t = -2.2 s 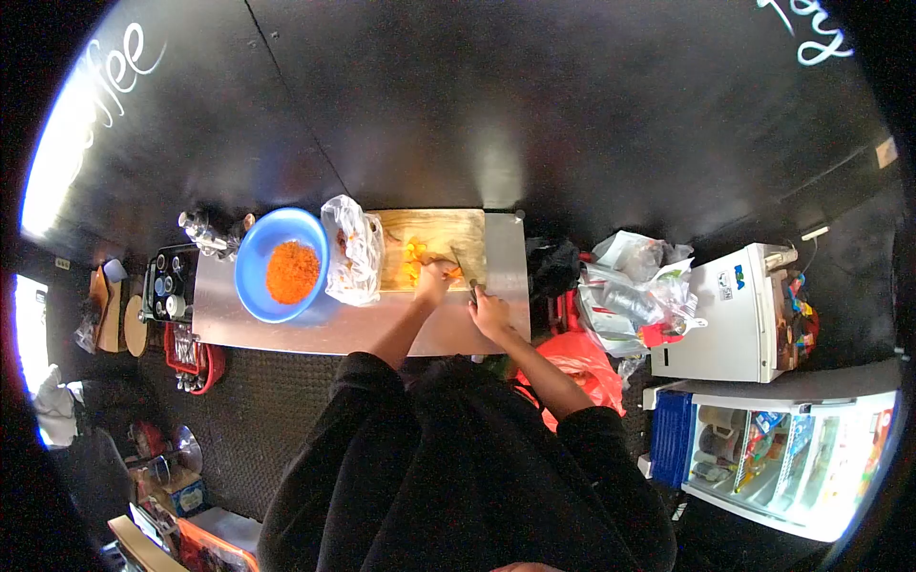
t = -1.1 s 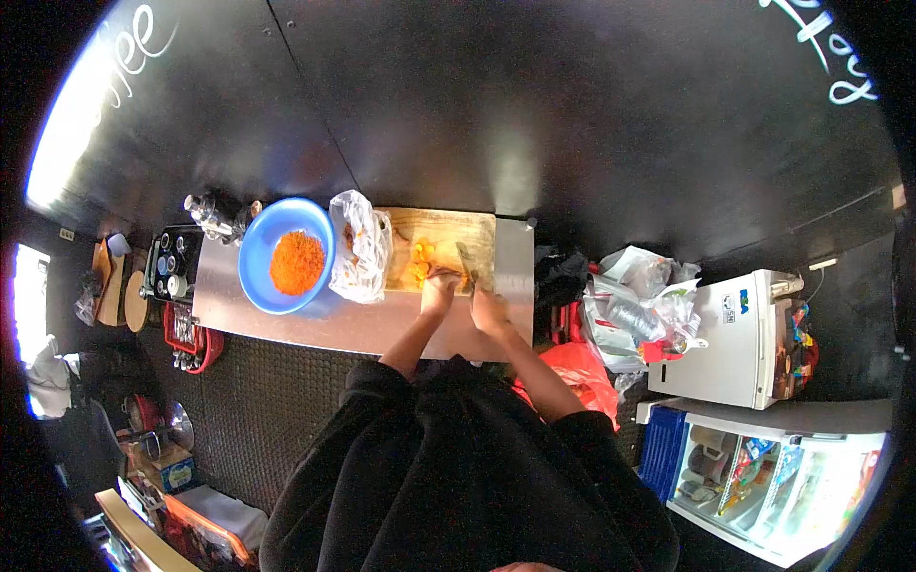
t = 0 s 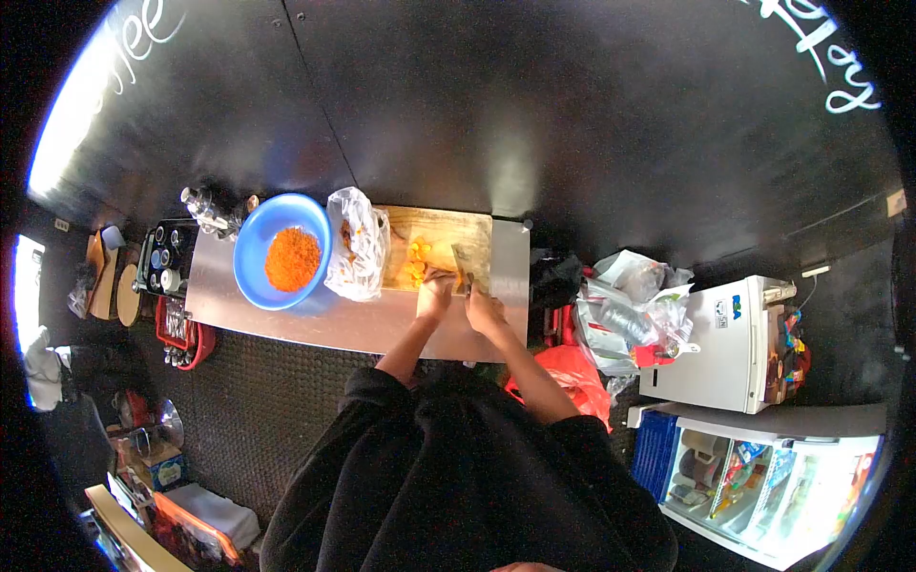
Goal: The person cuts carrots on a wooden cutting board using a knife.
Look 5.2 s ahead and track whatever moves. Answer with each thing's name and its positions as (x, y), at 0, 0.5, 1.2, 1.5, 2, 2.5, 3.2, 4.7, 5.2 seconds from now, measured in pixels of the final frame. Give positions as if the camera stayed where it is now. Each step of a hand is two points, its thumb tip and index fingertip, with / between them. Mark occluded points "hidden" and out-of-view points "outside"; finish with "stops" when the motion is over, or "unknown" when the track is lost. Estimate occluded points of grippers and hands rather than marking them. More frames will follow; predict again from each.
left hand: (451, 281)/(455, 280) (449, 282)/(454, 281) (452, 280)/(453, 279) (450, 281)/(450, 279) (448, 281)/(451, 279) (447, 280)/(448, 282) (447, 284)/(449, 285) (451, 268)/(449, 264) (469, 279)/(457, 235)

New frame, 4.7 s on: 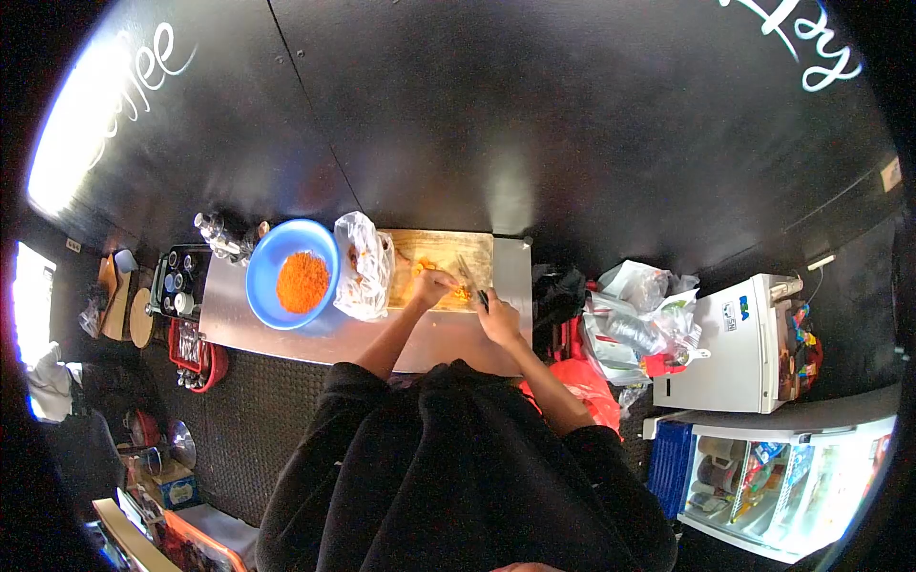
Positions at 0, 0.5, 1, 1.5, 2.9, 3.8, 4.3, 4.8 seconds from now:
black-handled kitchen knife: (475, 285) (468, 294) (470, 298) (479, 300) (491, 301) (482, 309) (477, 310) (470, 306)
left hand: (454, 285)/(452, 282) (471, 294)/(458, 253) (471, 286)/(460, 255) (458, 272)/(453, 268) (459, 301)/(462, 293) (446, 278)/(450, 273) (455, 293)/(461, 285) (461, 294)/(464, 286)
right hand: (481, 303)/(488, 296) (479, 309)/(481, 296) (489, 319)/(495, 310) (497, 325)/(505, 320) (499, 318)/(506, 318) (491, 322)/(499, 319) (479, 326)/(486, 326) (471, 320)/(473, 325)

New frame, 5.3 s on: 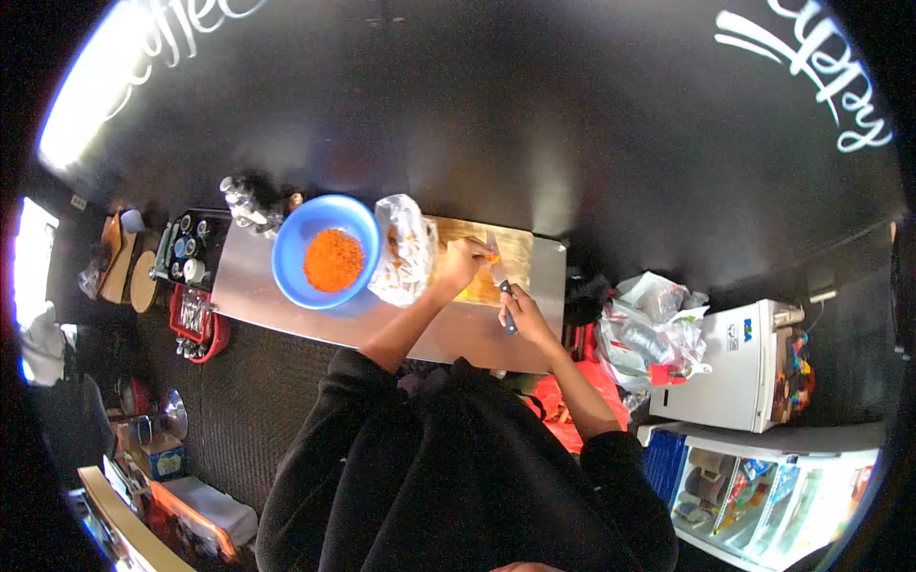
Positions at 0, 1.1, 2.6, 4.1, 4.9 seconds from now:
black-handled kitchen knife: (501, 277) (325, 283) (507, 312) (403, 274) (339, 285)
bunch of cut carrot pieces: (492, 259) (310, 261) hidden hidden hidden
small handful of diced carrot: hidden hidden (491, 288) (375, 246) (318, 263)
left hand: (487, 262)/(491, 251) (336, 255)/(303, 238) (483, 282)/(490, 267) (375, 247)/(374, 241) (328, 256)/(308, 241)
right hand: (503, 295)/(501, 298) (329, 287)/(332, 302) (505, 322)/(503, 329) (408, 289)/(411, 295) (346, 291)/(347, 302)

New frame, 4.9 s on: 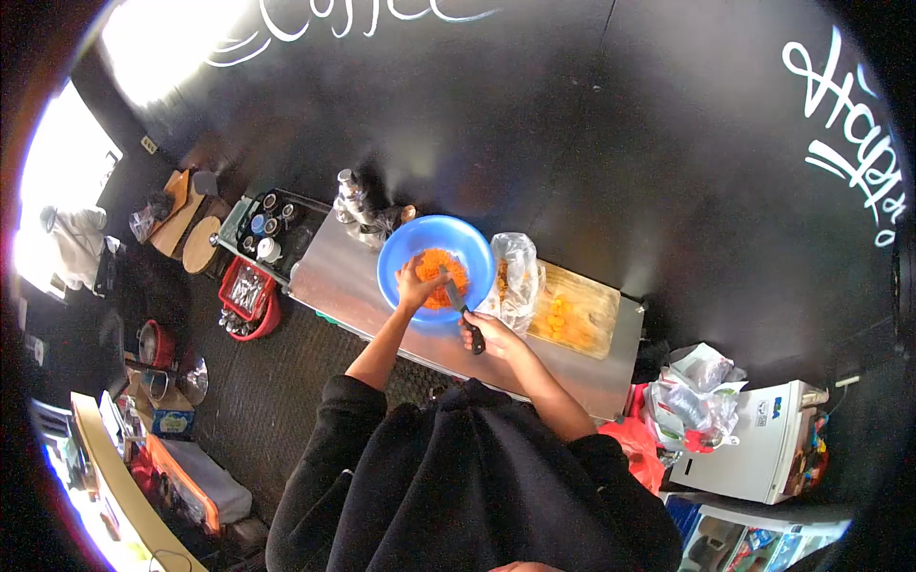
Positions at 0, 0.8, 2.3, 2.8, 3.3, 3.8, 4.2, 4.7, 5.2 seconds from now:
black-handled kitchen knife: (459, 305) (559, 329) (596, 349) (594, 346) (594, 341) (591, 340) (589, 340) (586, 336) (587, 333)
bunch of carrot sticks: hidden (573, 324) (590, 337) stops
left hand: (446, 274)/(426, 255) (548, 292)/(545, 296) (582, 337)/(586, 331) (585, 342)/(588, 334) (585, 342)/(586, 335) (583, 341)/(584, 335) stops
right hand: (466, 312)/(463, 322) (556, 341)/(553, 349) (591, 372)/(598, 369) (592, 366)/(599, 361) (588, 359)/(599, 352) (585, 359)/(594, 356) (583, 360)/(589, 358) (580, 355)/(590, 350) (586, 350)/(595, 345)

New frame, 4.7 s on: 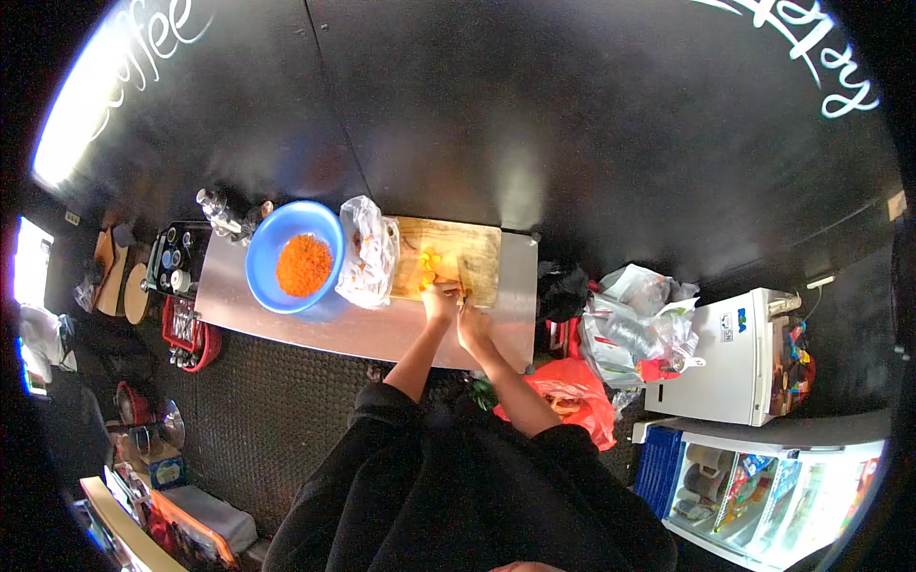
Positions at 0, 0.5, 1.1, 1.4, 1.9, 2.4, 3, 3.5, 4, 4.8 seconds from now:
black-handled kitchen knife: (462, 286) (463, 282) (462, 286) (461, 285) (459, 284) (455, 283) (465, 284) (478, 292) (480, 297) (515, 295)
left hand: (458, 290)/(458, 283) (454, 289)/(456, 284) (454, 287)/(454, 282) (456, 285)/(453, 282) (455, 286)/(454, 285) (459, 290)/(448, 275) (438, 280)/(444, 274) (463, 298)/(474, 280) (465, 290)/(469, 284) (463, 286)/(474, 286)
right hand: (459, 309)/(471, 301) (465, 302)/(476, 293) (461, 306)/(471, 300) (464, 302)/(473, 294) (462, 301)/(472, 295) (466, 306)/(470, 296) (475, 301)/(485, 291) (494, 302)/(490, 286) (496, 306)/(489, 290) (533, 324)/(540, 315)

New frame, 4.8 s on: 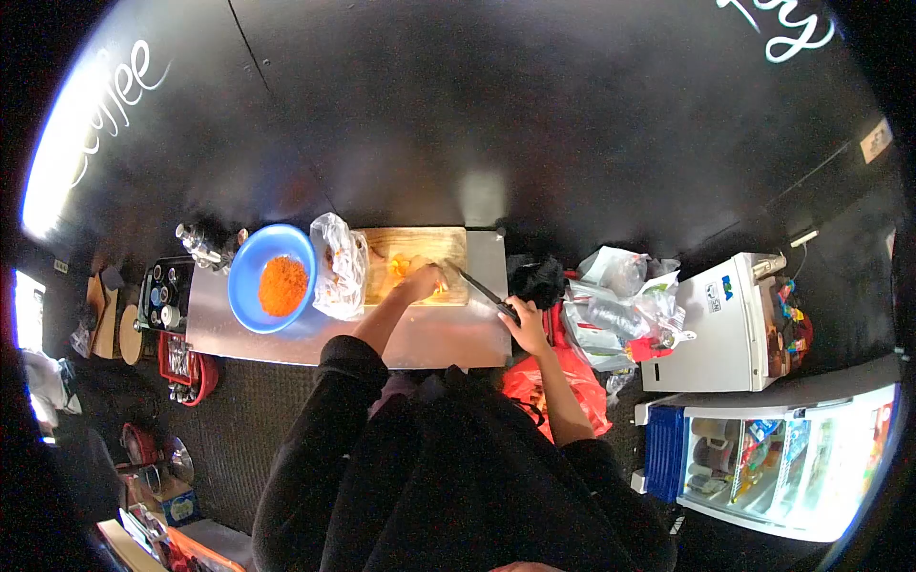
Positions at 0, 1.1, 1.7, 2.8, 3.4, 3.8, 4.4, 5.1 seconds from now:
black-handled kitchen knife: (482, 289) (460, 296) (456, 296) (455, 286) (457, 297) (455, 299) (455, 297) (450, 293)
left hand: (434, 287)/(444, 286) (430, 291)/(434, 278) (419, 277)/(426, 273) (417, 290)/(420, 285) (419, 276)/(424, 277) (424, 278)/(434, 272) (416, 278)/(426, 266) (414, 270)/(423, 257)
right hand: (503, 314)/(509, 305) (468, 319)/(477, 315) (465, 318)/(474, 314) (457, 305)/(465, 304) (459, 320)/(467, 319) (459, 322)/(467, 322) (463, 320)/(472, 320) (454, 312)/(462, 306)

